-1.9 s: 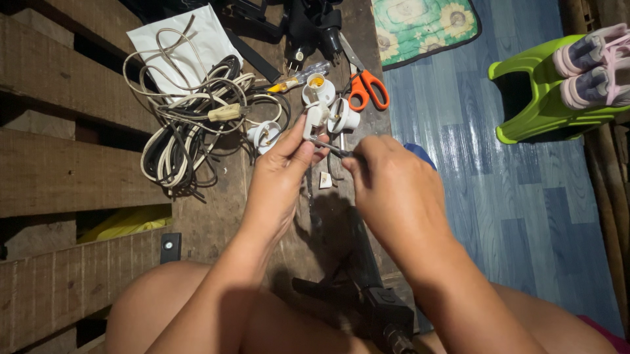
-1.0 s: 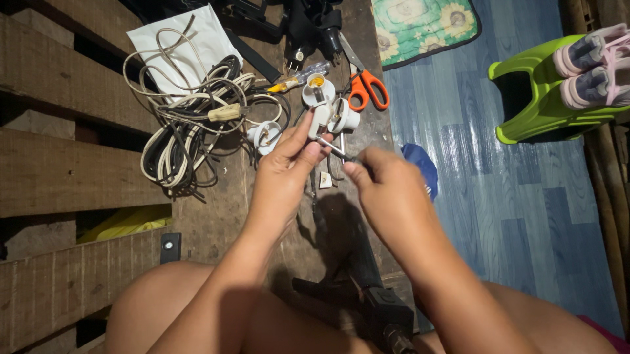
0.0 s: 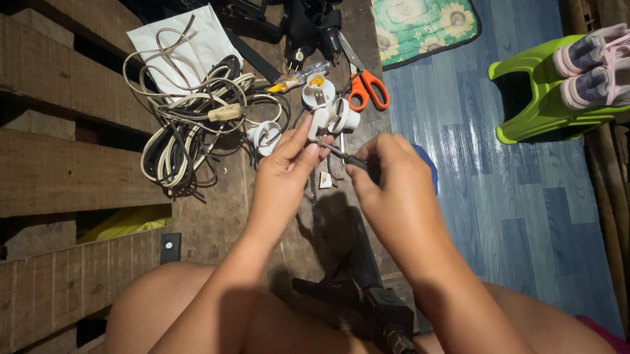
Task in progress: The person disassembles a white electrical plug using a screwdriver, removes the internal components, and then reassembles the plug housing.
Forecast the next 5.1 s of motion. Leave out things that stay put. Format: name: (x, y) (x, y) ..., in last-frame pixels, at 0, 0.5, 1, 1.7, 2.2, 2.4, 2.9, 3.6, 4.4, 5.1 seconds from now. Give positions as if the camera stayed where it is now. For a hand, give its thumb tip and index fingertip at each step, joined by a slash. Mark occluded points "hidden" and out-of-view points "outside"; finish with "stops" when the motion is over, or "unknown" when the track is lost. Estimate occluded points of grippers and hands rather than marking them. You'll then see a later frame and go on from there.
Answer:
white plug with short black cord: (320, 120) (329, 125) (313, 122) (315, 123) (316, 123) (311, 122) (304, 118) (292, 123) (293, 119) (298, 127)
black-handled screwdriver: (354, 161) (364, 171) (354, 163) (351, 162) (349, 159) (352, 159) (348, 159) (332, 164) (326, 153) (332, 167)
left hand: (315, 148)/(315, 115) (312, 142)/(324, 124) (303, 140)/(317, 126) (306, 142)/(319, 123) (305, 143)/(319, 125) (301, 141)/(314, 124) (289, 134)/(311, 119) (282, 137)/(303, 120) (283, 134)/(306, 120) (289, 143)/(307, 123)
right hand: (351, 168)/(369, 160) (366, 183)/(371, 160) (345, 174)/(368, 153) (364, 164)/(372, 158) (354, 153)/(371, 139) (354, 165)/(364, 143) (352, 170)/(358, 155) (337, 175)/(350, 170) (351, 173)/(339, 159) (334, 172)/(347, 180)

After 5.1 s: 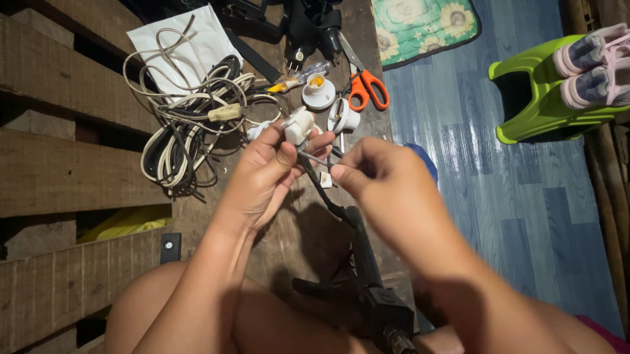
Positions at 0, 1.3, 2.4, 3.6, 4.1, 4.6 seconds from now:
white plug with short black cord: (298, 127) (286, 118) (311, 126) (258, 106) (272, 108) (278, 109)
black-handled screwdriver: (332, 167) (329, 161) (328, 161) (313, 179) (334, 126) (319, 118)
small white plug cover: (326, 180) (326, 180) (326, 180) (321, 184) (305, 125) (295, 121)
left hand: (289, 143)/(307, 123) (279, 137)/(300, 115) (305, 140)/(309, 114) (244, 114)/(266, 110) (263, 120)/(281, 107) (274, 126)/(292, 111)
right hand: (334, 172)/(347, 180) (322, 174)/(333, 153) (332, 158)/(334, 183) (322, 194)/(325, 172) (298, 136)/(312, 123) (291, 131)/(304, 110)

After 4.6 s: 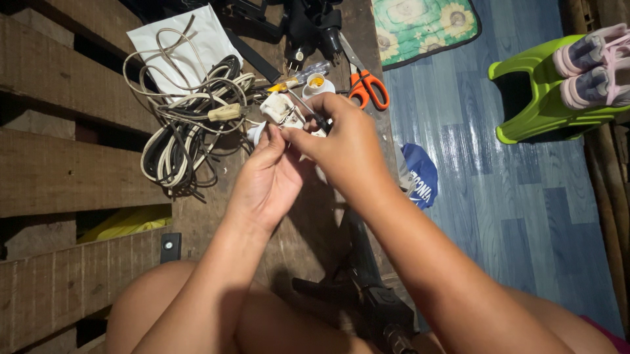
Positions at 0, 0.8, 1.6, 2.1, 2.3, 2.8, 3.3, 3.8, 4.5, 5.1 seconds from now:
white plug with short black cord: (278, 109) (286, 111) (291, 116) (285, 111) (288, 110) (300, 112) (302, 110) (303, 112) (307, 120) (324, 136)
black-handled screwdriver: (318, 118) (320, 131) (335, 131) (309, 134) (311, 135) (326, 136) (337, 139) (344, 136) (356, 159) (375, 174)
left hand: (273, 125)/(291, 110) (284, 126)/(305, 103) (288, 128)/(305, 114) (285, 126)/(294, 111) (287, 127)/(296, 115) (299, 134)/(294, 121) (299, 134)/(294, 121) (301, 135)/(296, 122) (304, 145)/(295, 127) (317, 165)/(308, 144)
right hand: (290, 131)/(303, 110) (302, 139)/(310, 118) (326, 135)/(330, 117) (324, 151)/(312, 131) (325, 147)/(313, 127) (329, 136)/(344, 139) (337, 146)/(351, 139) (350, 140)/(361, 138) (337, 170)/(352, 153) (378, 189)/(388, 173)

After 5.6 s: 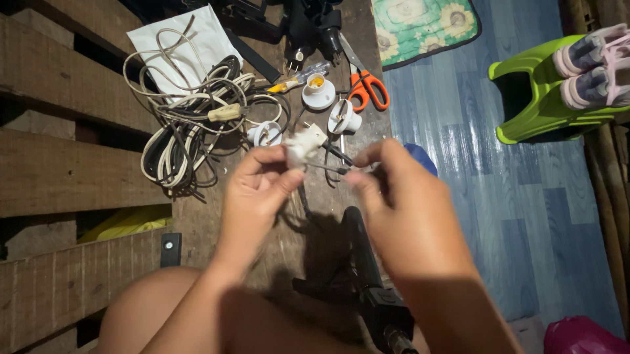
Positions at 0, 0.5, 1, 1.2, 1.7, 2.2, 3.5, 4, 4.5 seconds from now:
white plug with short black cord: (302, 148) (341, 137) (344, 121) (334, 120) (342, 148) (342, 143) (353, 137) (334, 138) (318, 138)
black-handled screwdriver: (346, 172) (407, 172) (410, 147) (384, 158) (394, 176) (394, 172) (407, 181) (377, 169) (363, 162)
left hand: (297, 175)/(289, 157) (334, 171)/(323, 147) (334, 151)/(328, 127) (326, 146)/(325, 125) (337, 172)/(334, 157) (337, 169)/(333, 154) (348, 163)/(344, 145) (330, 164)/(328, 150) (316, 158)/(313, 147)
right hand: (353, 179)/(367, 165) (416, 197)/(441, 183) (421, 164)/(439, 137) (387, 175)/(404, 165) (393, 181)/(417, 170) (394, 179)/(409, 176) (400, 179)/(423, 158) (385, 167)/(402, 157) (363, 162)/(379, 147)

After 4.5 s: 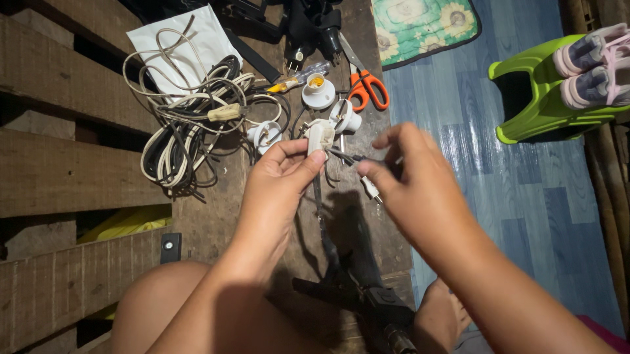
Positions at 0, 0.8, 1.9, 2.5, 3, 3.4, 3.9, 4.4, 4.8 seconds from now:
white plug with short black cord: (320, 137) (324, 137) (324, 133) (319, 145) (340, 141) (337, 137) (340, 137) (331, 130) (336, 136)
black-handled screwdriver: (366, 160) (370, 162) (370, 158) (357, 164) (382, 171) (376, 167) (383, 171) (389, 174) (407, 175)
left hand: (318, 157)/(315, 146) (322, 158)/(319, 146) (320, 156)/(320, 145) (314, 164)/(313, 152) (334, 162)/(333, 150) (330, 162)/(326, 146) (329, 164)/(325, 147) (317, 151)/(320, 143) (336, 162)/(314, 120)
right hand: (366, 161)/(382, 146) (377, 155)/(388, 148) (370, 167)/(378, 153) (364, 175)/(370, 167) (370, 179)/(393, 166) (375, 171)/(386, 170) (385, 174)/(396, 170) (388, 181)/(395, 172) (405, 181)/(407, 163)

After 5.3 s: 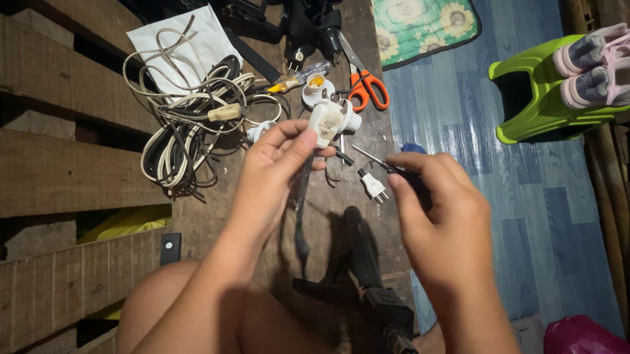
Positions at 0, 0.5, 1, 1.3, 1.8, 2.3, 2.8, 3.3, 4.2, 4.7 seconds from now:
white plug with short black cord: (326, 123) (328, 127) (332, 129) (334, 127) (336, 127) (341, 130) (342, 129) (331, 129) (326, 131) (335, 138)
black-handled screwdriver: (396, 170) (362, 153) (355, 149) (362, 151) (374, 161) (377, 167) (369, 166) (370, 156) (353, 158) (389, 141)
small white plug cover: (324, 134) (327, 139) (329, 141) (336, 141) hidden hidden hidden hidden hidden (329, 148)
left hand: (311, 138)/(318, 127) (309, 139)/(315, 134) (310, 140)/(318, 140) (322, 145)/(325, 141) (329, 145)/(327, 138) (331, 149)/(329, 139) (332, 154)/(329, 138) (321, 145)/(318, 139) (317, 144)/(314, 138) (314, 140)/(329, 138)
right hand: (392, 179)/(394, 163) (369, 168)/(365, 147) (377, 169)/(360, 150) (369, 164)/(369, 155) (369, 167)/(385, 158) (364, 165)/(387, 163) (361, 164)/(375, 174) (367, 164)/(377, 150) (354, 151)/(361, 173) (354, 144)/(361, 137)

